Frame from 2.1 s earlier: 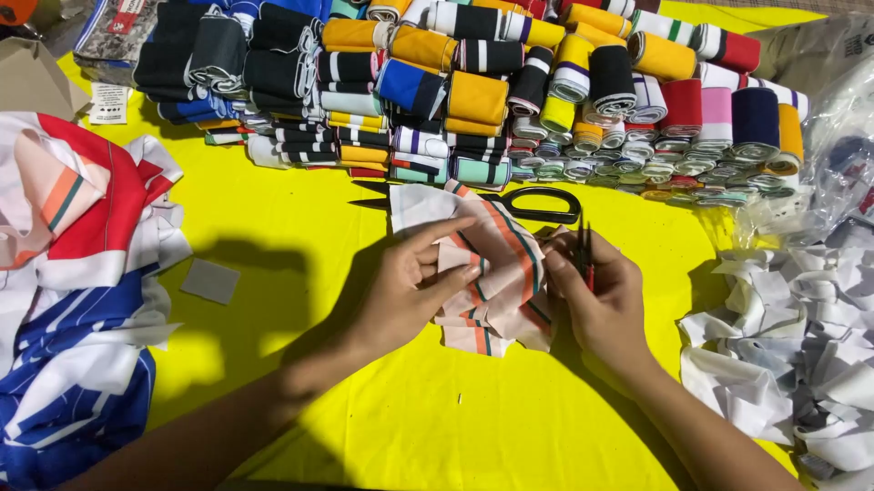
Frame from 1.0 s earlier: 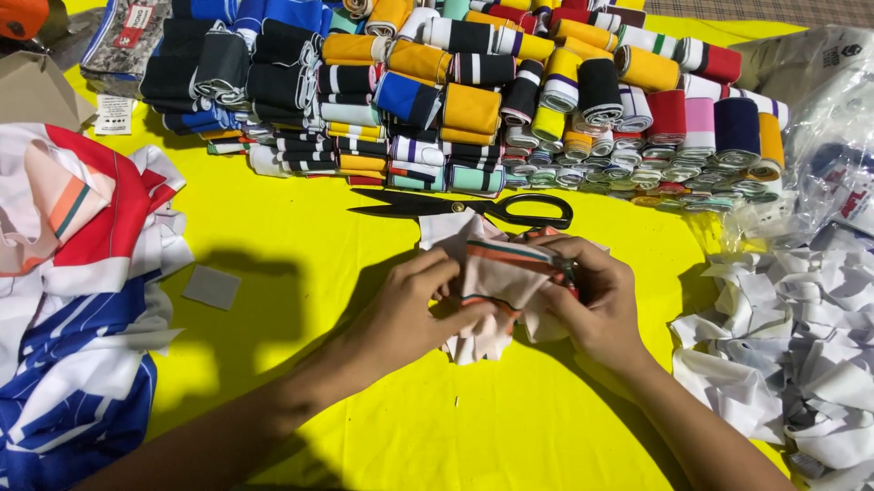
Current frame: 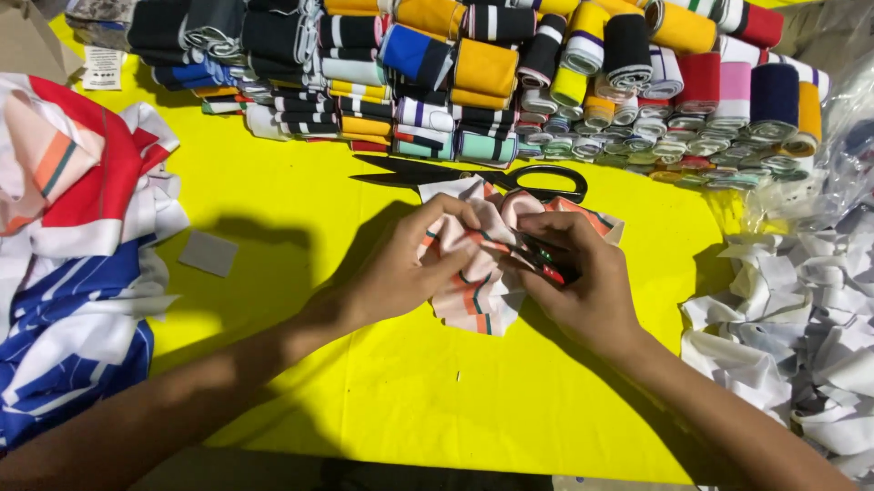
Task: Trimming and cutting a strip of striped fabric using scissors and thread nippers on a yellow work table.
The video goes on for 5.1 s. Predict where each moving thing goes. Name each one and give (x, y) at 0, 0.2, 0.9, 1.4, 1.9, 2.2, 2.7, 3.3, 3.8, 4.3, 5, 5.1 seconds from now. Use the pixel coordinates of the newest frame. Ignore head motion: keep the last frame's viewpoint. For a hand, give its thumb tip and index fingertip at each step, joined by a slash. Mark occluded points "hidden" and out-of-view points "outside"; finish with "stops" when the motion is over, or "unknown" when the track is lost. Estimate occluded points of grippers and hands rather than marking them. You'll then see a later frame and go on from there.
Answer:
small thread nippers: (538, 261) (545, 252) (523, 280) (558, 251) (533, 287) (535, 282) (524, 281) (508, 282) (506, 282) (504, 282) stops
left hand: (467, 255)/(473, 230) (455, 226)/(488, 178) (460, 250)/(454, 227) (493, 281)/(462, 206) (461, 246)/(437, 189) (471, 249)/(428, 183) (477, 279)/(433, 193) (470, 277)/(432, 203) (474, 280)/(438, 206) stops
right hand: (520, 273)/(530, 226) (528, 259)/(532, 230) (518, 285)/(523, 262) (530, 235)/(525, 226) (513, 299)/(507, 277) (528, 283)/(506, 300) (515, 287)/(491, 262) (511, 288)/(486, 271) (510, 289)/(487, 268) stops

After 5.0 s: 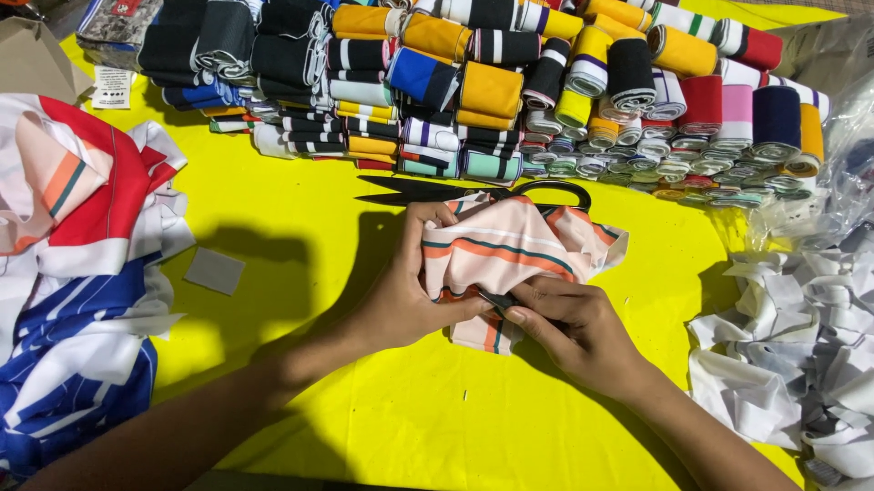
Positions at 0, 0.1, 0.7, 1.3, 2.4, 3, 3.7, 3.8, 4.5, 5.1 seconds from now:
small thread nippers: (505, 303) (505, 303) (506, 301) (512, 297) (510, 300) (529, 279) (516, 285) (514, 284) (505, 286) (501, 285)
left hand: (483, 306)/(452, 228) (481, 305)/(448, 228) (485, 305)/(454, 230) (482, 291)/(449, 218) (480, 300)/(453, 225) (476, 287)/(437, 206) (491, 296)/(489, 247) (485, 286)/(485, 236) (491, 300)/(497, 238) (492, 305)/(501, 244)
right hand: (512, 311)/(493, 284) (514, 311)/(494, 282) (511, 310)/(496, 284) (520, 304)/(503, 283) (518, 311)/(502, 278) (532, 290)/(516, 267) (527, 290)/(516, 327) (530, 294)/(532, 344) (512, 283)/(529, 344) (510, 285)/(525, 340)

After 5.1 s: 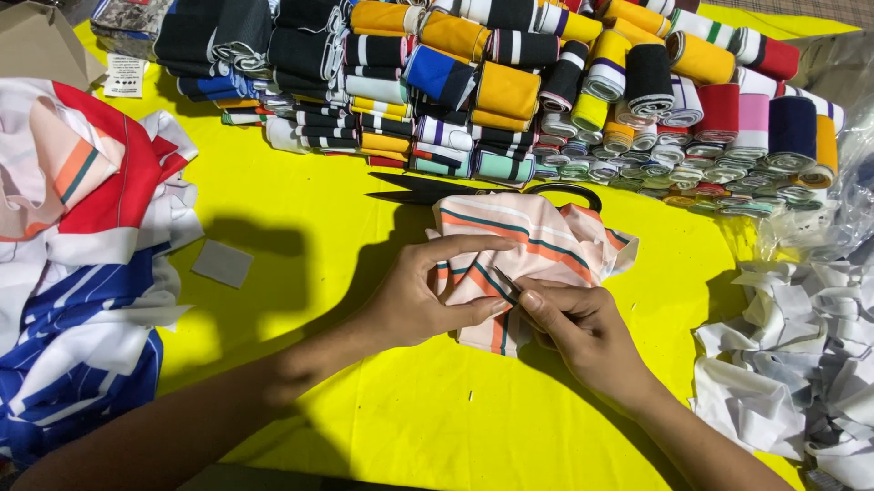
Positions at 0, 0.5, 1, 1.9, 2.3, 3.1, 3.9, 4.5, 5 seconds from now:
small thread nippers: (511, 286) (511, 290) (512, 289) (513, 289) (515, 294) (517, 294) (518, 293) (523, 306) (512, 308)
left hand: (501, 306)/(512, 246) (503, 317)/(513, 255) (502, 317)/(514, 254) (501, 317)/(516, 255) (500, 321)/(517, 259) (502, 322)/(521, 259) (501, 317)/(519, 256) (494, 304)/(509, 254) (487, 312)/(514, 267)
right hand: (520, 286)/(534, 343) (521, 294)/(500, 326) (519, 293)/(521, 338) (522, 295)/(548, 350) (521, 297)/(548, 352) (523, 297)/(549, 351) (522, 295)/(551, 350) (530, 309)/(548, 344) (525, 315)/(542, 346)

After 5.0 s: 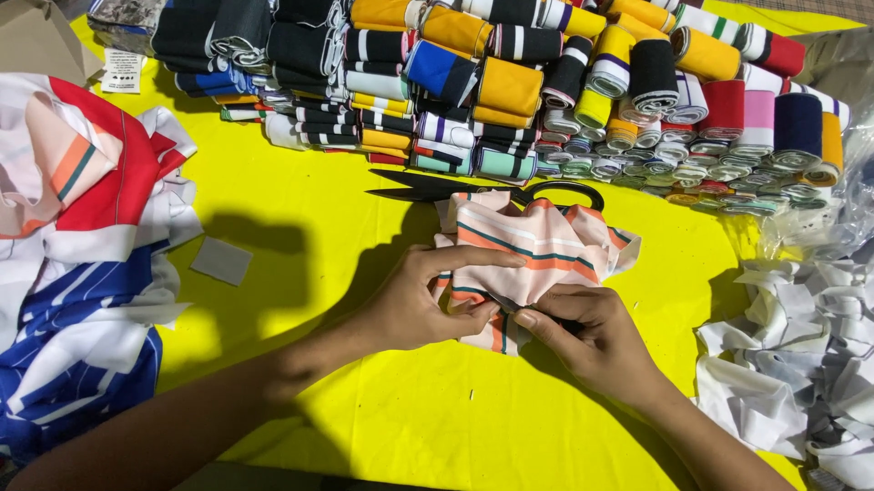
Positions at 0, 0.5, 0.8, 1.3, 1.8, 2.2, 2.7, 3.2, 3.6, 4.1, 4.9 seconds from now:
left hand: (488, 311)/(516, 266) (491, 306)/(519, 266) (492, 310)/(519, 265) (494, 312)/(521, 268) (493, 313)/(523, 271) (492, 314)/(522, 270) (483, 318)/(518, 270) (486, 318)/(521, 272) (486, 323)/(527, 274) (488, 322)/(523, 273) (496, 302)/(504, 279)
right hand: (527, 314)/(544, 345) (519, 313)/(569, 343) (517, 314)/(566, 343) (516, 314)/(553, 343) (514, 317)/(547, 343) (510, 317)/(546, 343) (510, 316)/(522, 344) (510, 317)/(522, 348) (507, 319)/(527, 349) (519, 312)/(548, 350) (535, 311)/(548, 335)

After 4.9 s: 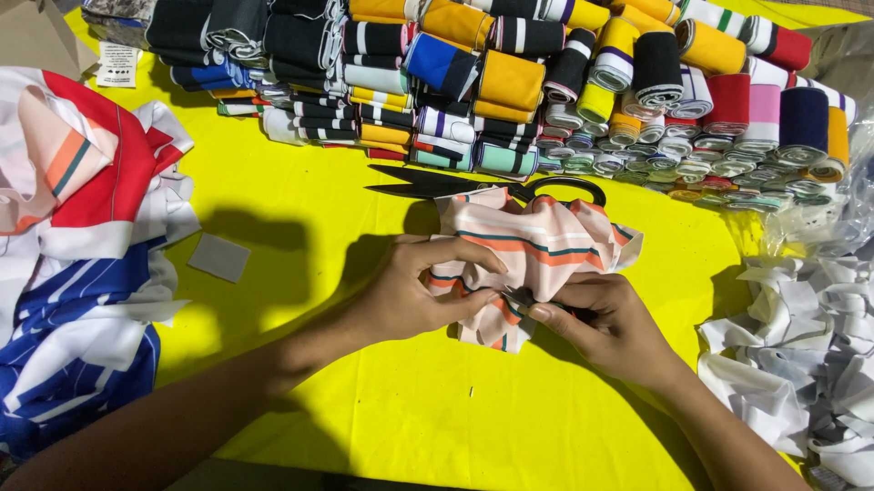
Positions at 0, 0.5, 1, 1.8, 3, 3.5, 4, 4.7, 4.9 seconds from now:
small thread nippers: (526, 301) (519, 305) (517, 306) (508, 311) (502, 310) (527, 295) (537, 288) (533, 299) (520, 299)
left hand: (496, 298)/(504, 274) (493, 308)/(504, 281) (494, 310)/(504, 281) (493, 318)/(508, 290) (492, 319)/(514, 288) (500, 292)/(517, 238) (491, 268)/(494, 254) (497, 307)/(514, 274) (499, 310)/(518, 280)
right hand: (535, 307)/(548, 331) (527, 310)/(543, 339) (525, 312)/(543, 339) (505, 317)/(533, 347) (511, 320)/(503, 326) (535, 299)/(561, 334) (543, 289)/(535, 311) (529, 307)/(541, 331) (523, 303)/(555, 341)

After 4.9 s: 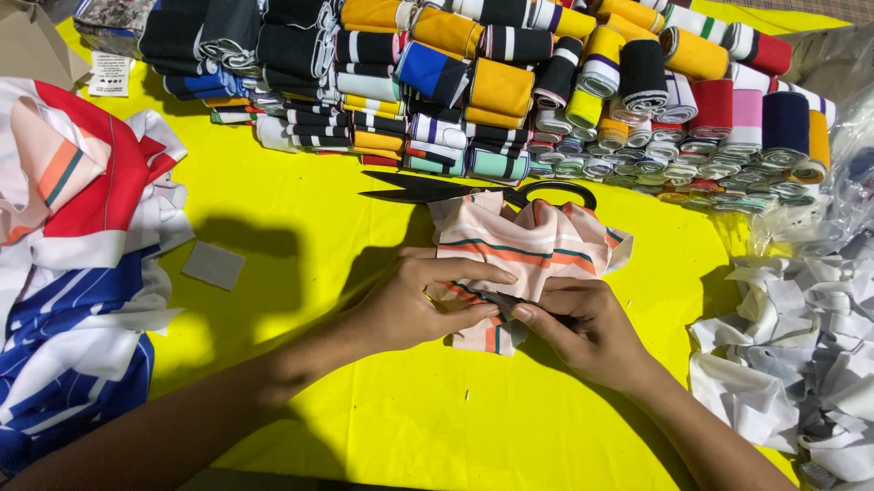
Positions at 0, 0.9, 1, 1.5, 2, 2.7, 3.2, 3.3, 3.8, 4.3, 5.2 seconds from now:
small thread nippers: (513, 303) (501, 305) (501, 306) (500, 309) (520, 297) (506, 309) (506, 311) (502, 312) (499, 314) (528, 289) (531, 302)
left hand: (492, 314)/(510, 284) (489, 315)/(514, 284) (490, 315)/(514, 285) (489, 319)/(517, 290) (490, 297)/(516, 262) (491, 318)/(517, 281) (496, 321)/(523, 281) (495, 319)/(523, 280) (493, 322)/(524, 281) (486, 295)/(505, 253) (498, 310)/(512, 274)
right hand: (516, 307)/(548, 343) (508, 308)/(537, 341) (509, 306)/(535, 340) (508, 312)/(521, 341) (533, 300)/(540, 327) (507, 312)/(546, 342) (504, 314)/(539, 341) (502, 318)/(537, 344) (498, 320)/(530, 346) (540, 299)/(550, 330) (534, 310)/(553, 336)

